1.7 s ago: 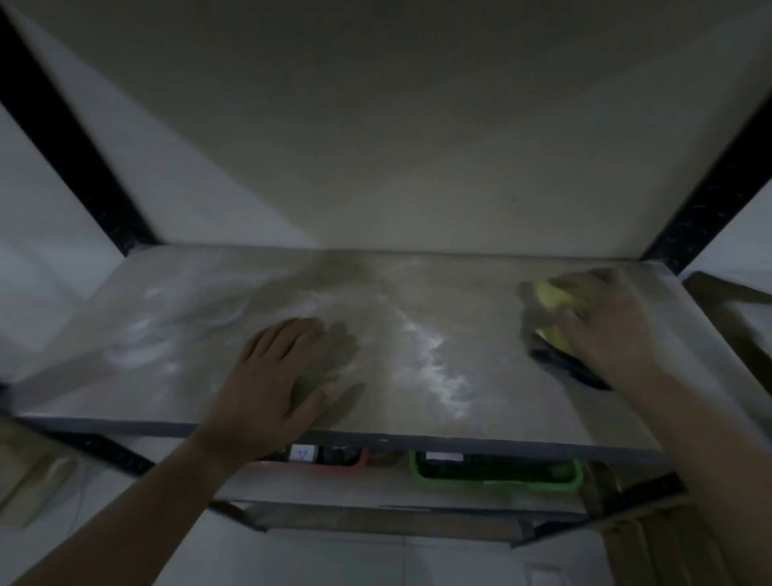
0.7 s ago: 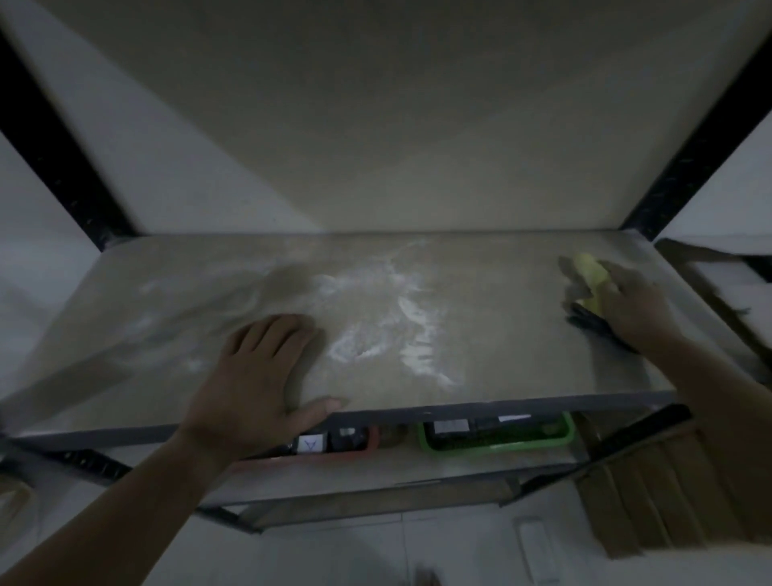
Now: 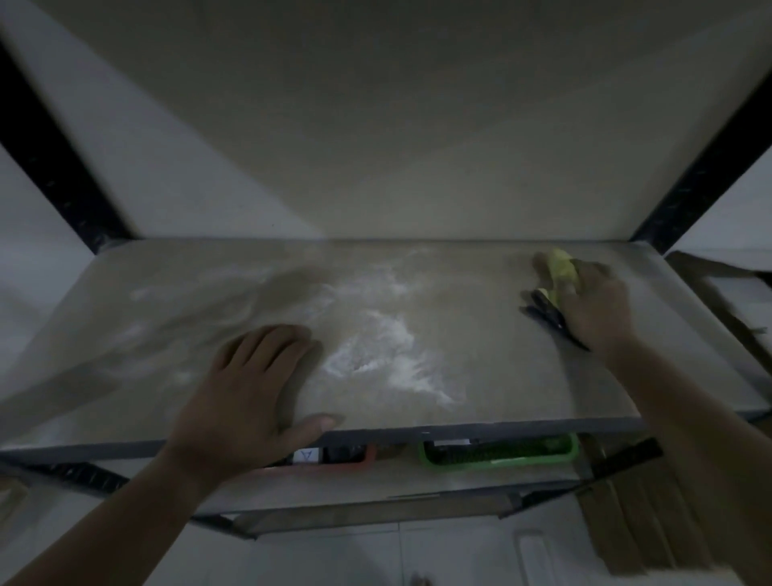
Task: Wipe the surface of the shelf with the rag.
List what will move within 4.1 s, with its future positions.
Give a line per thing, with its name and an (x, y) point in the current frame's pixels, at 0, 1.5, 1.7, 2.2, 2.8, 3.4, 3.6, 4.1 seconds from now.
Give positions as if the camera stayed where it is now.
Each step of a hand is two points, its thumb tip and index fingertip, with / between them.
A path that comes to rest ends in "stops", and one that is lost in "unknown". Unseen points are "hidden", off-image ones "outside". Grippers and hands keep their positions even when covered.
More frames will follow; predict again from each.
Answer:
yellow and dark grey rag: (556, 294) (447, 285) (415, 308) (392, 316) (394, 352) (458, 317) (356, 346) (451, 273)
right hand: (563, 284)/(571, 267) (456, 287)/(457, 271) (424, 291)/(417, 271) (406, 305)/(393, 285) (399, 352)/(404, 329) (473, 307)/(483, 302) (367, 323)/(355, 303) (461, 270)/(459, 256)

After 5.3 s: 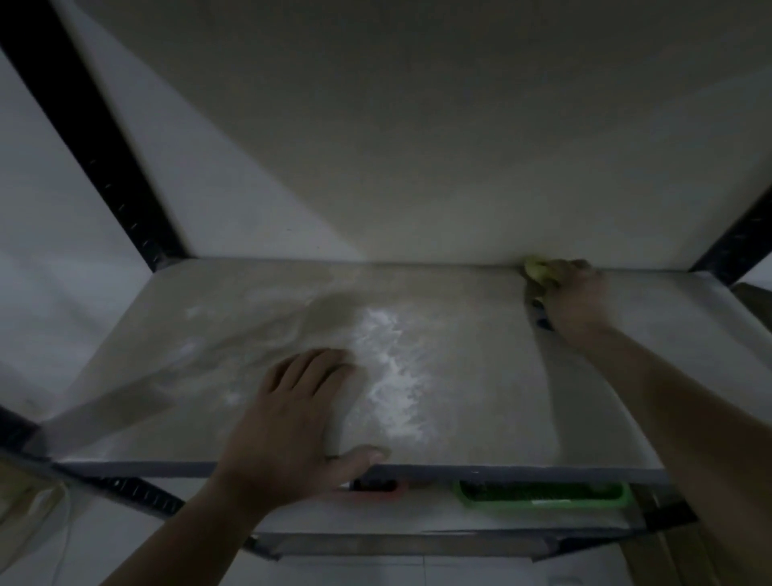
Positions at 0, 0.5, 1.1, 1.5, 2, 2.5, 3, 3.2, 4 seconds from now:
yellow and dark grey rag: (539, 285) (539, 316) (458, 373) (571, 321) (562, 324) (408, 363) (482, 447) (418, 434) (477, 316)
left hand: (381, 450)/(352, 377) (383, 450)/(352, 378) (379, 453)/(350, 379) (377, 450)/(351, 377) (377, 450)/(347, 377) (295, 465)/(271, 373) (293, 469)/(261, 377) (295, 470)/(267, 378) (297, 467)/(273, 375)
right hand: (551, 292)/(554, 278) (551, 300)/(547, 276) (459, 352)/(464, 323) (582, 320)/(589, 309) (575, 298)/(572, 283) (418, 351)/(427, 334) (496, 430)/(465, 432) (420, 434)/(393, 438) (481, 319)/(491, 299)

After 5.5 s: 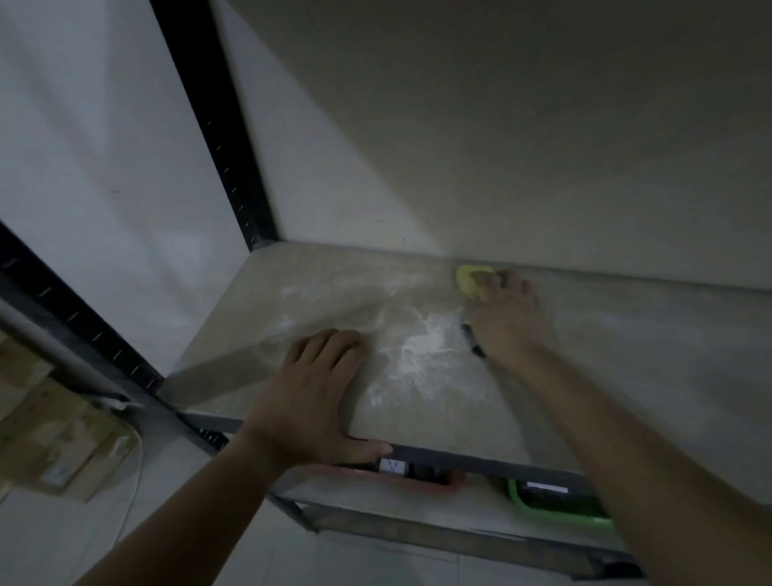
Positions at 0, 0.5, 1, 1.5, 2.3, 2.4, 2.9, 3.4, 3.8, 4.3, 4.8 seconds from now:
yellow and dark grey rag: (473, 296) (490, 283) (451, 278) (581, 347) (397, 359) (392, 365) (585, 336) (622, 324) (499, 327) (663, 335) (449, 320)
right hand: (475, 307)/(486, 281) (496, 280)/(494, 263) (457, 270)/(445, 257) (588, 338)/(589, 318) (391, 370)/(394, 323) (399, 369)/(384, 336) (595, 347)/(602, 317) (639, 313)/(630, 292) (510, 331)/(518, 311) (657, 329)/(675, 312) (464, 326)/(446, 295)

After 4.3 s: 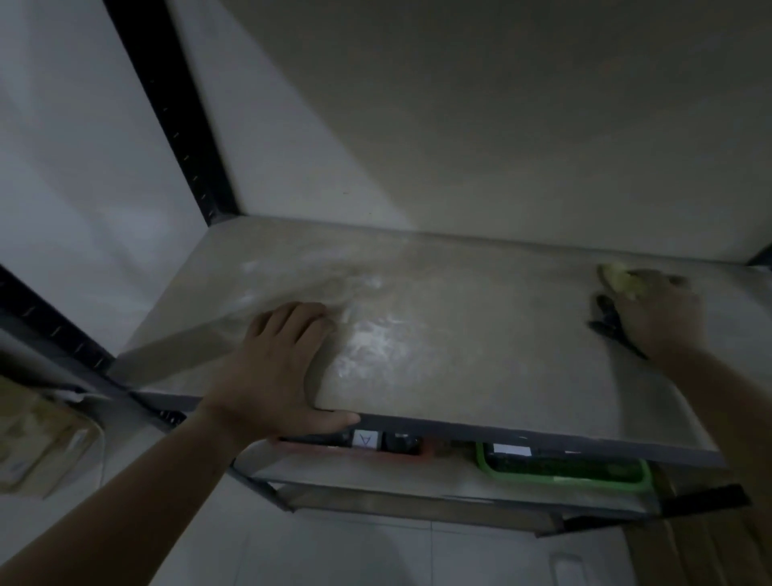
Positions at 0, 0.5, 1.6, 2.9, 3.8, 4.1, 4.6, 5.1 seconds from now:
yellow and dark grey rag: (618, 302) (415, 291) (509, 316) (458, 283) (462, 242) (375, 249) (438, 258) (328, 271)
left hand: (353, 417)/(323, 336) (352, 415)/(326, 329) (235, 350)/(220, 319) (248, 357)/(227, 328) (249, 356)/(228, 325) (244, 353)/(227, 326) stops
right hand: (612, 296)/(629, 280) (430, 296)/(412, 267) (510, 315)/(531, 291) (469, 270)/(464, 255) (471, 237)/(466, 222) (383, 251)/(390, 238) (442, 246)/(444, 238) (344, 264)/(330, 241)

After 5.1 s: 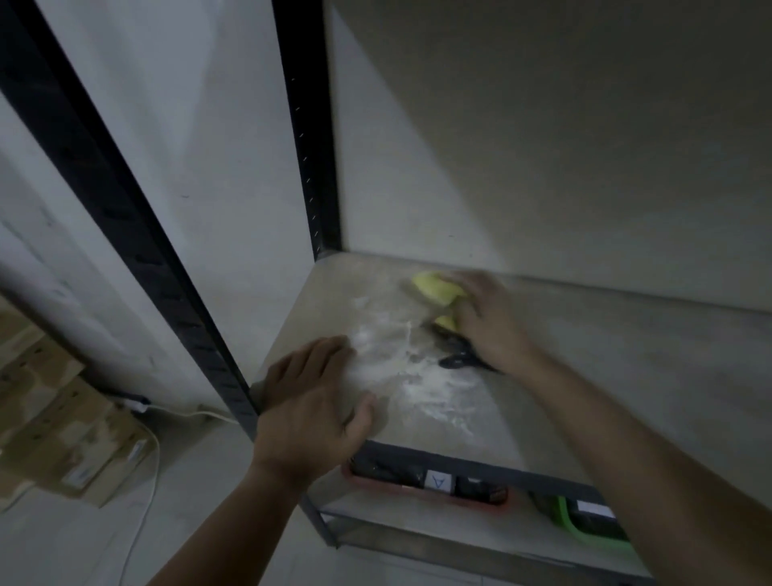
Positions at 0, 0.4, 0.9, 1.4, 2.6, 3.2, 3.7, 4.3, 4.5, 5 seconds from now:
yellow and dark grey rag: (444, 314) (506, 340) (608, 397) (441, 348) (542, 308) (629, 326) (476, 313) (372, 293) (402, 308) (633, 324)
right hand: (463, 309)/(444, 284) (507, 361)/(518, 331) (611, 407)/(624, 381) (445, 353)/(451, 319) (557, 303)/(556, 303) (645, 327)/(649, 313) (493, 310)/(482, 282) (378, 299)/(369, 279) (407, 303)/(391, 284) (632, 333)/(635, 315)

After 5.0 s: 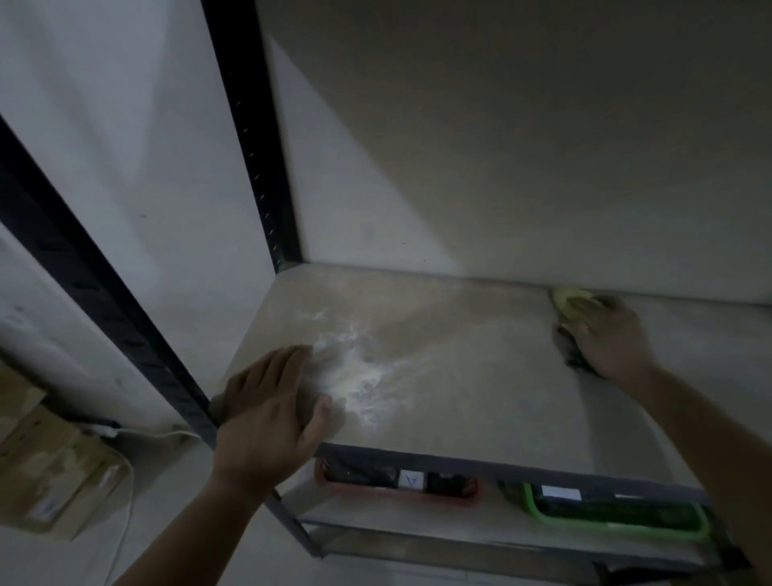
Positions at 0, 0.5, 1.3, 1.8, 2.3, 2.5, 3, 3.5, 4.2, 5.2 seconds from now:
yellow and dark grey rag: (574, 318) (459, 336) (497, 336) (525, 310) (605, 308) (569, 314) (499, 307) (382, 369) (418, 373) (425, 355)
right hand: (573, 326)/(576, 309) (466, 333)/(459, 308) (510, 323)/(505, 306) (534, 311)/(532, 312) (606, 304)/(617, 284) (563, 320)/(572, 310) (507, 286)/(501, 271) (389, 368)/(385, 346) (417, 379)/(432, 358) (435, 338)/(421, 317)

